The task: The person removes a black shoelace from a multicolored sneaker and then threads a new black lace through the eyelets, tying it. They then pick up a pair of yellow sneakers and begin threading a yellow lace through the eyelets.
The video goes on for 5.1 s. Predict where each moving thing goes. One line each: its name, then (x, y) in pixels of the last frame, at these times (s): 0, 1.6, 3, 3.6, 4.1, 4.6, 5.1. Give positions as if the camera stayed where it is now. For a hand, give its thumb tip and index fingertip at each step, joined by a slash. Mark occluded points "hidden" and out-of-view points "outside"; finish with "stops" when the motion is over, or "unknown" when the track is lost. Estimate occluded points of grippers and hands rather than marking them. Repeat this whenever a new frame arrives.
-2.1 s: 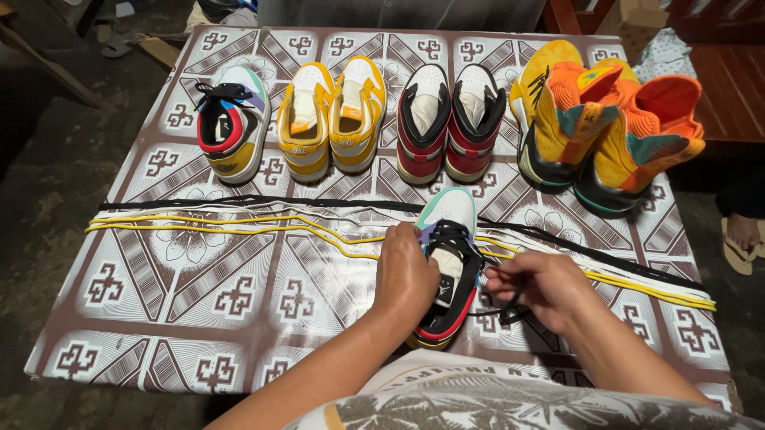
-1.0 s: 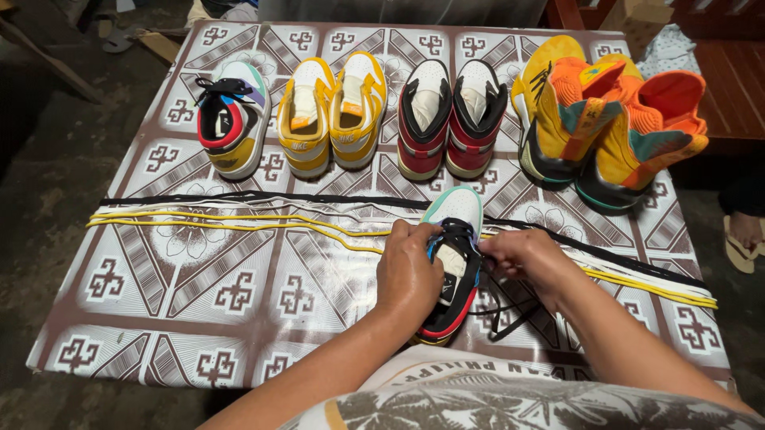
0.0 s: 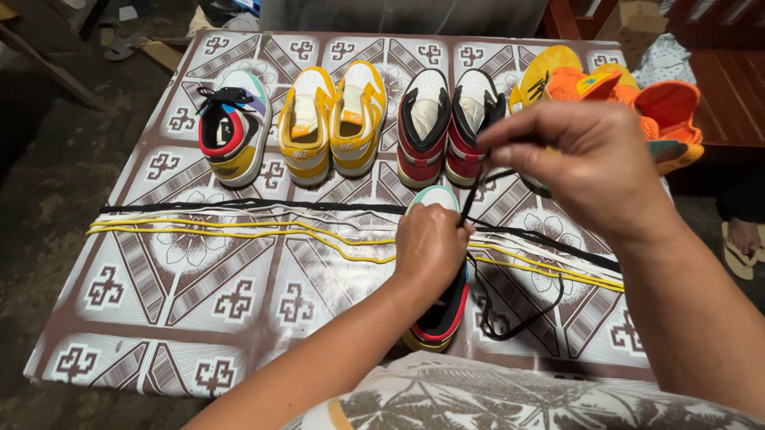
black shoelace: (466, 215) hidden (443, 244) (428, 247) stops
left hand: (472, 226)/(457, 226) (423, 255)/(417, 248) (413, 249)/(415, 253) (231, 287)/(224, 291) (386, 236)/(385, 238) (416, 247)/(411, 260) (416, 252)/(406, 261)

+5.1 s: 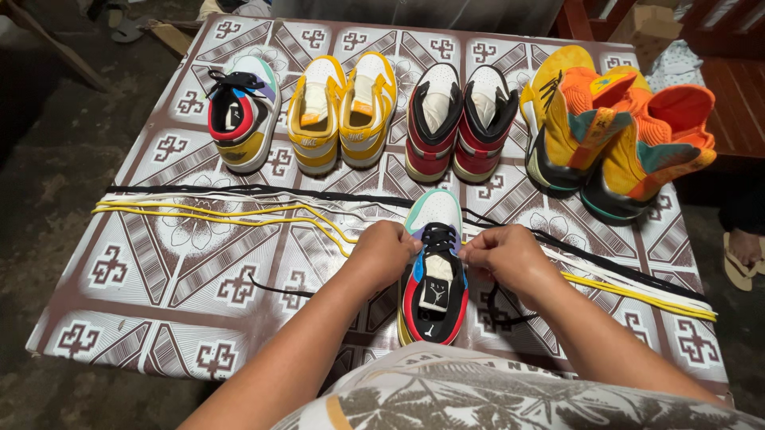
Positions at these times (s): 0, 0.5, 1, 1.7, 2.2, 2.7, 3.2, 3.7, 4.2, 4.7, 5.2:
multicolored sneaker with mint toe: (433, 269) (435, 265) (437, 267) (438, 268) (439, 271) (440, 267) (441, 262) (442, 263) (440, 264) (440, 268) (449, 264)
black shoelace: (438, 240) (436, 236) (438, 238) (438, 239) (438, 241) (449, 240) (450, 236) (452, 239) (458, 242) (471, 255) (467, 247)
left hand: (419, 245)/(408, 254) (417, 247)/(413, 262) (418, 246)/(415, 261) (416, 97)/(425, 131) (477, 168)/(474, 178) (448, 252)/(439, 254) (449, 259)/(444, 257) (461, 260)/(439, 252) (455, 256)/(440, 248) (454, 259)/(438, 258) (455, 267)/(431, 232)
right hand: (462, 255)/(466, 263) (467, 251)/(465, 260) (466, 250)/(465, 260) (479, 239)/(473, 227) (464, 266)/(469, 266) (478, 257)/(472, 259) (477, 255)/(470, 258) (476, 258)/(470, 260) (473, 258)/(466, 258) (594, 240)/(589, 245) (569, 281)/(568, 275)

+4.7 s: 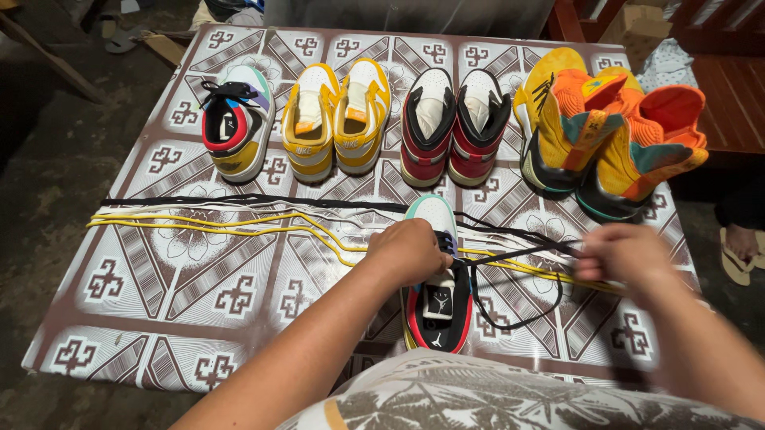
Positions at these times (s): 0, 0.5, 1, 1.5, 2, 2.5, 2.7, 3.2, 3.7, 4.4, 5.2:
black shoelace: (469, 259) (464, 251) (454, 248) (454, 250) (452, 252) (480, 238) (465, 189) (458, 240) (456, 253) (435, 246) (437, 246)
left hand: (450, 264)/(434, 263) (452, 272)/(426, 237) (432, 264)/(419, 249) (441, 277)/(422, 255) (426, 270)/(415, 254) (478, 244)/(470, 243) (468, 197)/(461, 198) (409, 89)/(407, 121) (431, 288)/(415, 276) (414, 273)/(418, 267) (415, 268)/(415, 264)
right hand: (591, 241)/(586, 247) (567, 283)/(565, 277) (490, 273)/(493, 275) (483, 280)/(475, 268) (510, 249)/(501, 249) (583, 138)/(563, 152) (583, 109)/(555, 111) (479, 175)/(473, 179) (626, 74)/(614, 87) (432, 268)/(441, 278) (434, 263)/(436, 274)

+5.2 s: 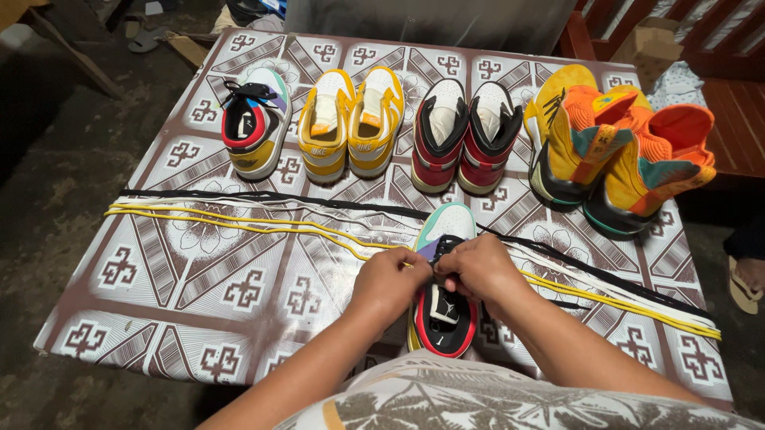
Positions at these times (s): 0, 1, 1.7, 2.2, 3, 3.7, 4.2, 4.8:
black shoelace: (445, 250) (436, 251) (438, 254) (437, 249) (483, 236) (472, 254) (464, 244) (440, 252)
left hand: (423, 271)/(423, 266) (311, 221)/(322, 227) (417, 256)/(407, 251) (412, 259)/(414, 270) (469, 207)/(463, 185) (453, 245)/(458, 233) (456, 253)/(458, 236) (358, 256)/(343, 259)
right hand: (441, 267)/(443, 278) (465, 280)/(477, 229) (471, 270)/(479, 282) (466, 257)/(466, 271) (503, 203)/(505, 206) (478, 225)/(475, 239) (464, 243)/(471, 257) (521, 280)/(518, 266)

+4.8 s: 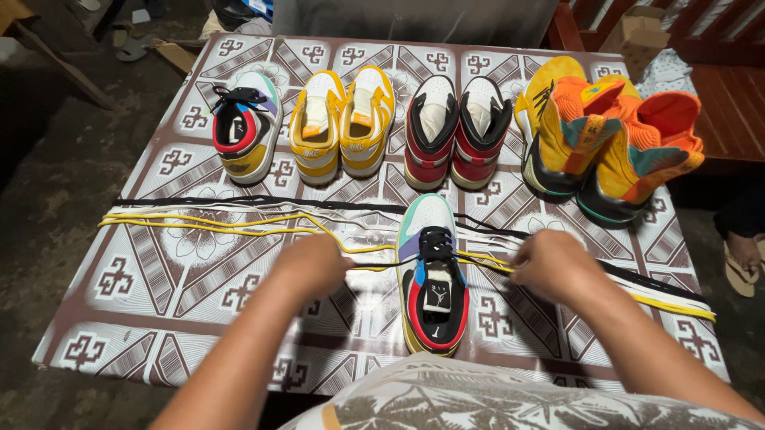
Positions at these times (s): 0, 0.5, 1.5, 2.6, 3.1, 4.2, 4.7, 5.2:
multicolored sneaker with mint toe: (432, 274) (432, 274) (432, 274) (432, 274) (432, 274) (453, 243) (489, 225) (498, 218)
black shoelace: (435, 251) (437, 250) (454, 251) (438, 251) (433, 251) (451, 225) (481, 214) (481, 222)
left hand: (353, 259)/(339, 262) (417, 258)/(398, 267) (444, 255)/(445, 227) (422, 246)/(409, 221) (397, 244)/(386, 230) (415, 266)/(416, 234) (460, 258)/(458, 264) (453, 251)/(462, 246)
right hand: (517, 275)/(514, 262) (475, 267)/(485, 261) (466, 259)/(470, 265) (462, 249)/(463, 256) (476, 257)/(484, 259) (523, 226)/(462, 232) (557, 203)/(465, 198) (568, 202)/(470, 191)

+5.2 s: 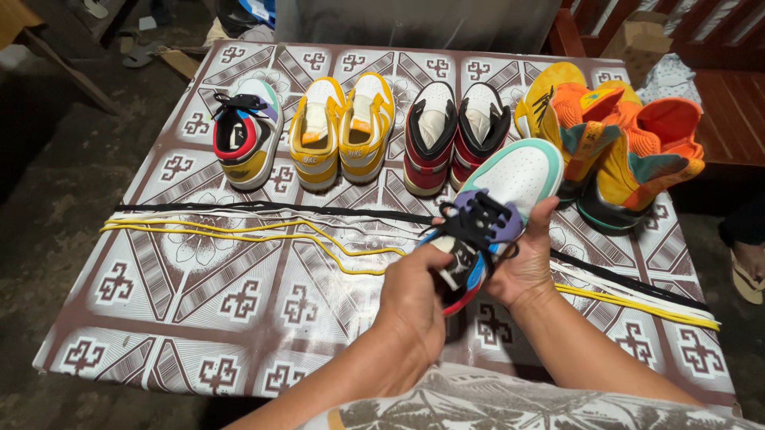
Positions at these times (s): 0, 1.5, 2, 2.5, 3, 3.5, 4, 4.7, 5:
multicolored sneaker with mint toe: (488, 221) (401, 220) (327, 203) (224, 187) (121, 134) (164, 132) (156, 126) (168, 151) (168, 151)
black shoelace: (476, 225) (396, 210) (319, 191) (209, 178) (113, 115) (153, 108) (154, 102) (169, 117) (169, 117)
multicolored sneaker with mint toe: (246, 134) (246, 134) (246, 134) (246, 134) (223, 126) (237, 134) (250, 138) stops
yellow and white sneaker: (318, 133) (318, 133) (318, 133) (318, 133) (318, 133) (318, 133) (318, 133) (313, 141) (327, 226)
yellow and white sneaker: (366, 127) (366, 127) (366, 127) (366, 127) (366, 127) (366, 127) (366, 127) (377, 131) (388, 211)
left hand: (446, 253)/(456, 249) (387, 212)/(397, 206) (335, 214)/(347, 212) (255, 199)/(256, 196) (138, 134)/(138, 133) (175, 130)/(182, 133) (198, 124)/(185, 126) (301, 200)/(303, 185) (325, 300)/(325, 281)
right hand: (561, 206)/(465, 194) (434, 194)/(401, 207) (369, 207)/(355, 219) (272, 196)/(268, 224) (196, 183)/(188, 121) (218, 160)/(221, 153) (243, 147)/(241, 129) (348, 205)/(369, 188) (370, 291)/(380, 278)

